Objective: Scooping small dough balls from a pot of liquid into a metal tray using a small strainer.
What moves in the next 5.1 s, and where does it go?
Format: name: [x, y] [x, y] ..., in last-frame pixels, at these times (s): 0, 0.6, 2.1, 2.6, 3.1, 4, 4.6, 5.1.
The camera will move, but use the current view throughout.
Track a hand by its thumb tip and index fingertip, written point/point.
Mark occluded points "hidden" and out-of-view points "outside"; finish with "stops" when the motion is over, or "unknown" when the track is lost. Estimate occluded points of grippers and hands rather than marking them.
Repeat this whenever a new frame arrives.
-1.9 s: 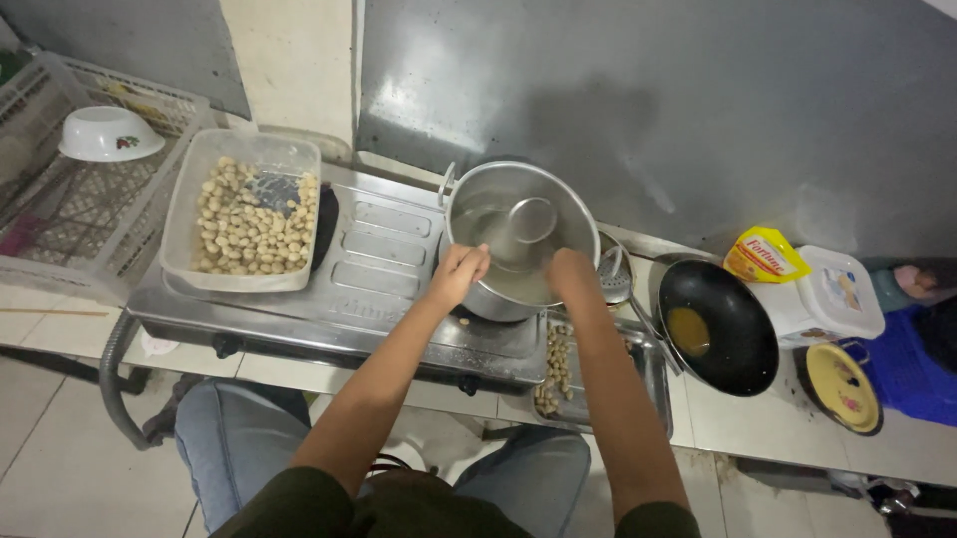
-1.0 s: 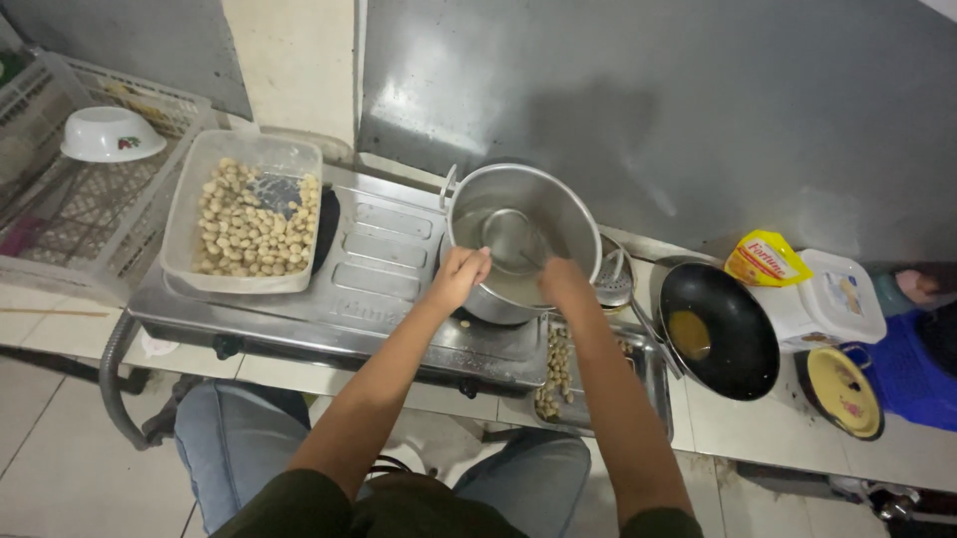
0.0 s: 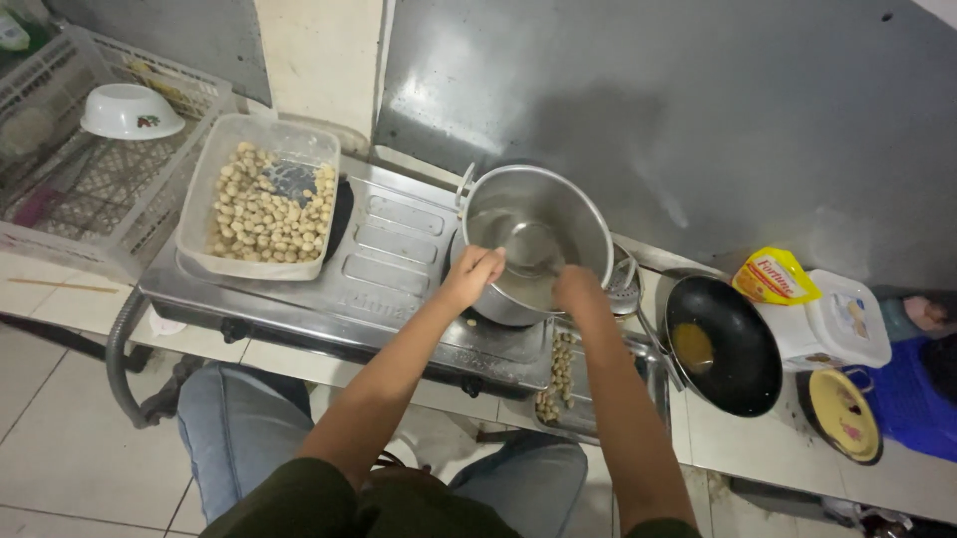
small mesh strainer: [529, 244] [544, 243] [547, 243] [525, 246] [521, 207] [569, 190] [574, 192] [564, 217]
large mesh strainer: [529, 248] [529, 248] [526, 249] [524, 250] [525, 251] [531, 229] [556, 225] [562, 221]
small bunch of dough balls: hidden hidden hidden hidden hidden [536, 229] [558, 225] [564, 220]
left hand: [502, 250]/[484, 279] [499, 251]/[483, 279] [499, 251]/[483, 279] [500, 250]/[483, 279] [500, 250]/[483, 279] [520, 275]/[498, 290] [499, 320]/[484, 332] [515, 312]/[492, 322]
right hand: [563, 283]/[567, 282] [561, 279]/[565, 279] [573, 278]/[575, 281] [557, 280]/[559, 282] [560, 257]/[568, 263] [616, 275]/[620, 268] [604, 310]/[609, 297] [595, 321]/[603, 308]

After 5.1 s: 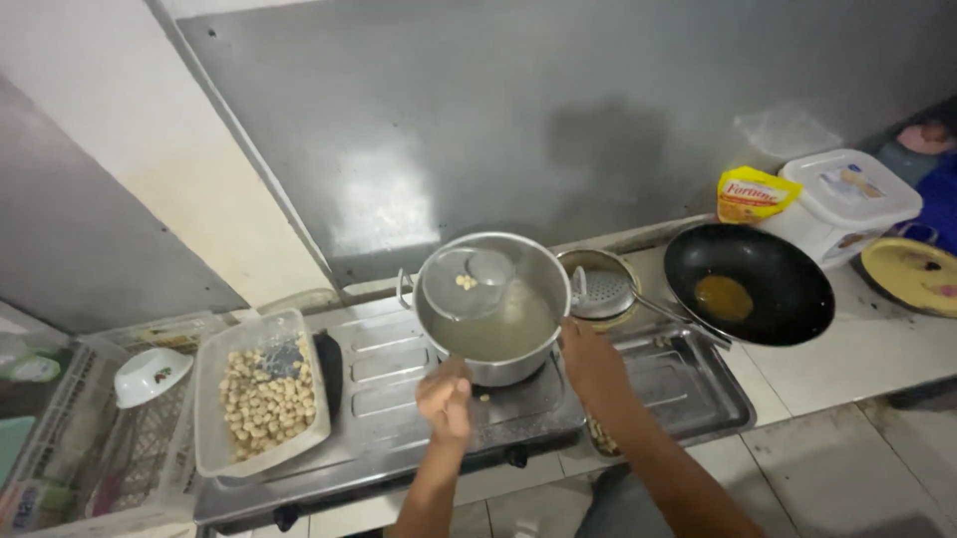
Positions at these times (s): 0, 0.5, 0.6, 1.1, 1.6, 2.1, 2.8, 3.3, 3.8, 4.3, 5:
small mesh strainer: [489, 267] [489, 254] [502, 267] [556, 243] [644, 314] [611, 359] [601, 355] [595, 356] [673, 305] [634, 286] [627, 284]
large mesh strainer: [464, 282] [472, 296] [468, 286] [529, 286] [644, 324] [611, 357] [601, 355] [593, 359] [595, 334] [446, 302] [474, 321]
small bunch of dough balls: [465, 281] [472, 299] [468, 288] [521, 285] [650, 324] hidden hidden hidden hidden hidden hidden
left hand: [465, 380]/[457, 398] [444, 380]/[449, 398] [444, 379]/[444, 399] [477, 434]/[475, 441] [634, 468]/[603, 478] [636, 478]/[613, 480] [637, 496]/[609, 491] [646, 489]/[622, 490] [650, 506]/[611, 503] [510, 444]/[471, 437] [449, 279]/[455, 328]
right hand: [568, 337]/[570, 322] [571, 342]/[571, 323] [570, 345]/[571, 327] [643, 349]/[646, 350] [735, 425]/[728, 431] [667, 445]/[680, 472] [648, 443]/[644, 467] [669, 435]/[663, 460] [747, 408]/[735, 435] [707, 389]/[692, 418] [699, 386]/[697, 419]

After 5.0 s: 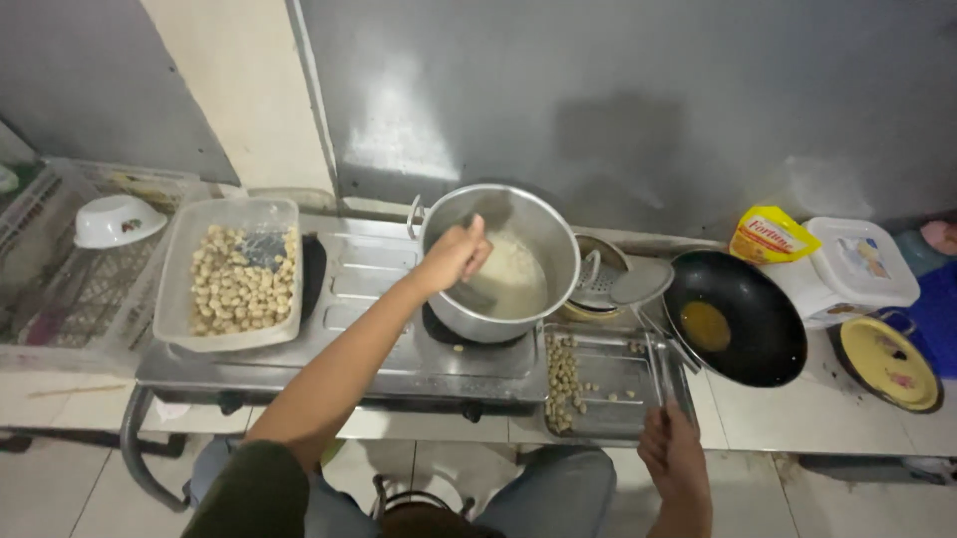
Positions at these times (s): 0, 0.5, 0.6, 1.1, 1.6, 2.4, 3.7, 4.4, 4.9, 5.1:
small mesh strainer: [641, 282] [611, 265] [615, 269] [613, 266] [614, 272] [581, 263] [510, 239] [492, 256] stops
large mesh strainer: [486, 269] [462, 257] [471, 244] [490, 256] [500, 249] [478, 257] [489, 261] [492, 259] [504, 255] [504, 257]
left hand: [476, 219]/[464, 269] [461, 248]/[456, 287] [483, 269]/[477, 285] [487, 261]/[484, 278] [494, 274]/[487, 286] [510, 318]/[494, 324] [465, 277]/[453, 311] [467, 282]/[449, 315] [450, 276]/[435, 311] [454, 279]/[438, 316]
right hand: [674, 399]/[662, 428] [648, 385]/[640, 412] [653, 387]/[645, 413] [646, 391]/[634, 416] [647, 396]/[637, 425] [625, 387]/[614, 409] [537, 272]/[536, 268] [531, 284]/[530, 281] stops

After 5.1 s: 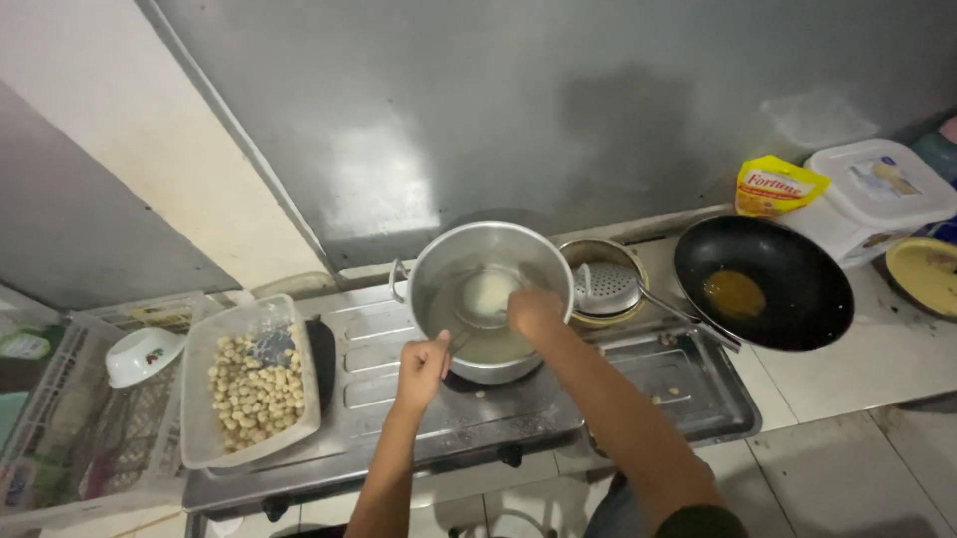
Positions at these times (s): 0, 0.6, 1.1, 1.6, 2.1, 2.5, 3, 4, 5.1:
small mesh strainer: [487, 294] [491, 292] [493, 294] [486, 286] [488, 285] [487, 291] [484, 289] [490, 285] [462, 280]
large mesh strainer: [486, 297] [481, 302] [481, 305] [479, 295] [478, 293] [477, 300] [467, 308] [461, 309] [458, 295]
left hand: [443, 333]/[437, 373] [450, 331]/[445, 368] [454, 332]/[445, 368] [446, 327]/[441, 362] [453, 324]/[447, 357] [452, 331]/[447, 365] [451, 331]/[440, 360] stops
right hand: [520, 312]/[522, 311] [528, 320]/[528, 310] [523, 315]/[527, 306] [517, 300]/[523, 300] [518, 294]/[522, 295] [520, 312]/[525, 308] [518, 290]/[522, 292] [531, 308]/[535, 310] [523, 302]/[524, 293]

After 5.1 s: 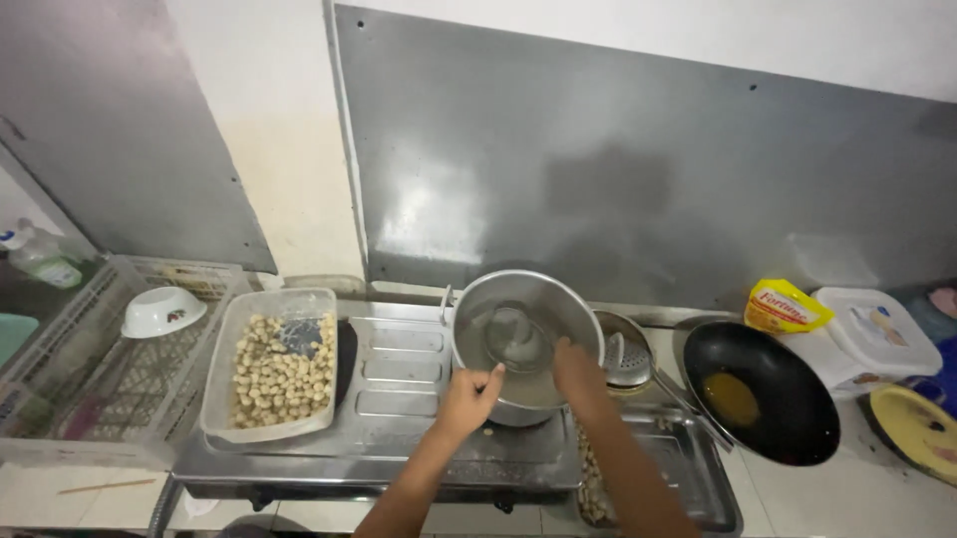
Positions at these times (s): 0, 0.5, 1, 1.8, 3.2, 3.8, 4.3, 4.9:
small mesh strainer: [510, 327] [518, 350] [516, 353] [526, 317] [518, 344] stops
right hand: [564, 363]/[566, 355] [572, 396]/[573, 385] [556, 388]/[555, 374] [568, 358]/[572, 347] [544, 383]/[544, 372] [536, 385]/[539, 387] [540, 386]/[542, 387] [544, 386]/[546, 384]

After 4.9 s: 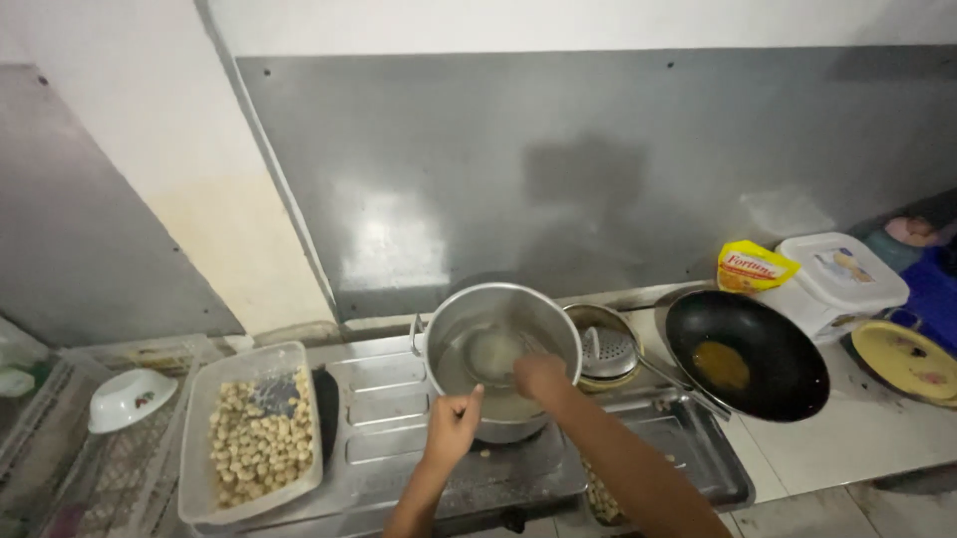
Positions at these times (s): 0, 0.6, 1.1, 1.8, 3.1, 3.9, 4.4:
small mesh strainer: [495, 351] [494, 348] [504, 318] [487, 325] [494, 342] [493, 353] [510, 352]
right hand: [528, 383]/[530, 380] [527, 377]/[533, 373] [544, 346]/[544, 329] [538, 356]/[533, 340] [539, 366]/[541, 367] [549, 366]/[546, 361] [543, 350]/[550, 352]

